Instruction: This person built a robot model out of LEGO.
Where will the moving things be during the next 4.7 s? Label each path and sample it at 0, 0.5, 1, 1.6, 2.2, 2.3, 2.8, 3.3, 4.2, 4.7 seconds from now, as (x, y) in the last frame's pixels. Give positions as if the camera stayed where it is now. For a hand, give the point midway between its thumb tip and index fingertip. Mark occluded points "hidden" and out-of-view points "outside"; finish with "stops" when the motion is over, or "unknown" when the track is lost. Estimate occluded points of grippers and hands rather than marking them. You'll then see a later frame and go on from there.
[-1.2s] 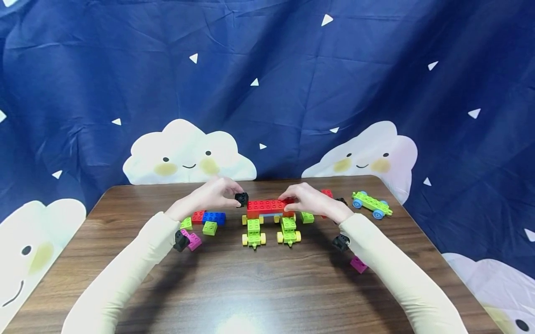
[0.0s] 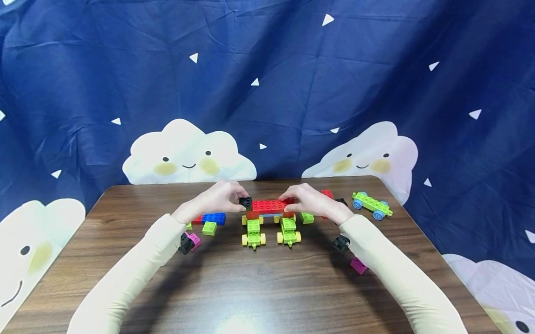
right hand: (287, 206) (288, 206) (287, 206) (287, 206) (286, 206) (287, 206) (287, 206) (288, 205) (341, 192) (347, 200)

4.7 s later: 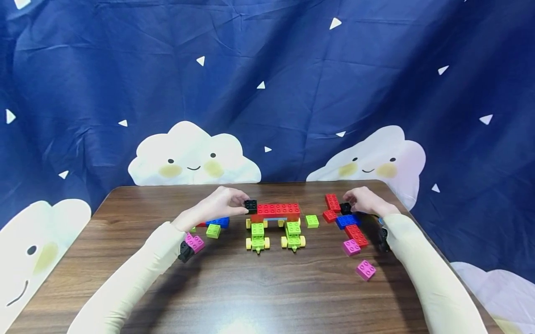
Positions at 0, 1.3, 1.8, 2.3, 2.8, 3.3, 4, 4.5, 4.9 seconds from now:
black square brick: (345, 208) (321, 200) (306, 202) (300, 204) stops
right hand: (353, 204) (328, 200) (313, 203) (308, 205) stops

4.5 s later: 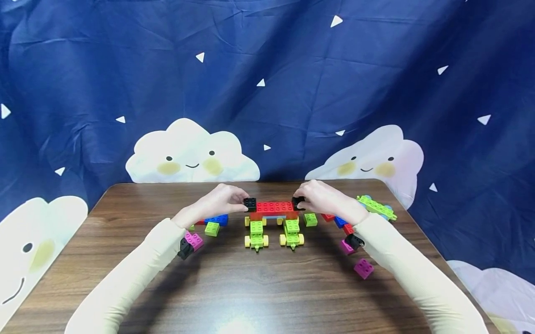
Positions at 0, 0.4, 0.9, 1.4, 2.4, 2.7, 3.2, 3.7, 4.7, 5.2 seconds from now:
left hand: (254, 205) (254, 205) (254, 205) (255, 205) (254, 205) (254, 205) (253, 204) (253, 204) (232, 205) (218, 218)

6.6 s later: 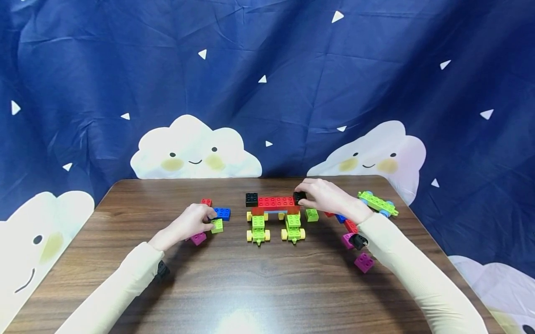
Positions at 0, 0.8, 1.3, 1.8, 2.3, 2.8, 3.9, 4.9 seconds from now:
lime green square brick: (217, 225) (218, 217) (227, 193) (251, 184) (269, 194) (271, 198) stops
left hand: (222, 222) (223, 217) (233, 194) (256, 185) (274, 194) (276, 198) stops
right hand: (303, 198) (303, 199) (303, 199) (303, 198) (303, 199) (303, 199) (303, 199) (317, 190)

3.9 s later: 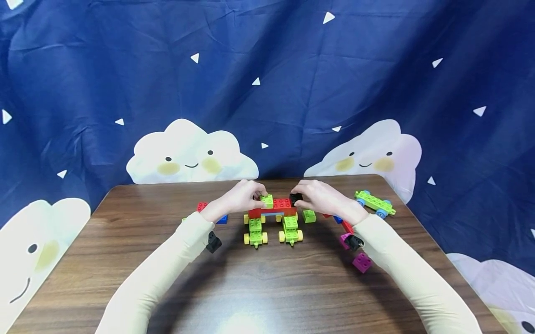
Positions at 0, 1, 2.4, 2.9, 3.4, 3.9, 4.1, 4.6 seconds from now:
lime green square brick: (309, 216) (309, 216) (311, 208) (314, 186) (289, 190) (280, 199) stops
right hand: (299, 200) (313, 191) (320, 208) (323, 187) (298, 191) (289, 198) (287, 200) (284, 201)

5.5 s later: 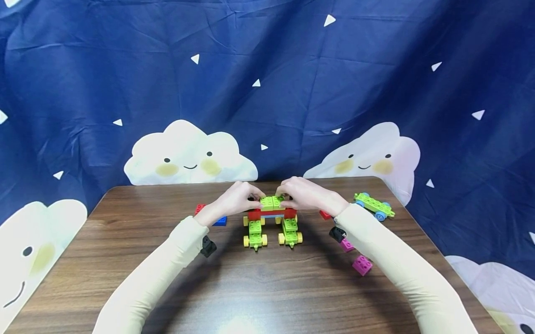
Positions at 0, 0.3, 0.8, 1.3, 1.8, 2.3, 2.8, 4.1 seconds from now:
left hand: (271, 203) (271, 203) (271, 203) (270, 203) (271, 203) (271, 203) (271, 203) (258, 189)

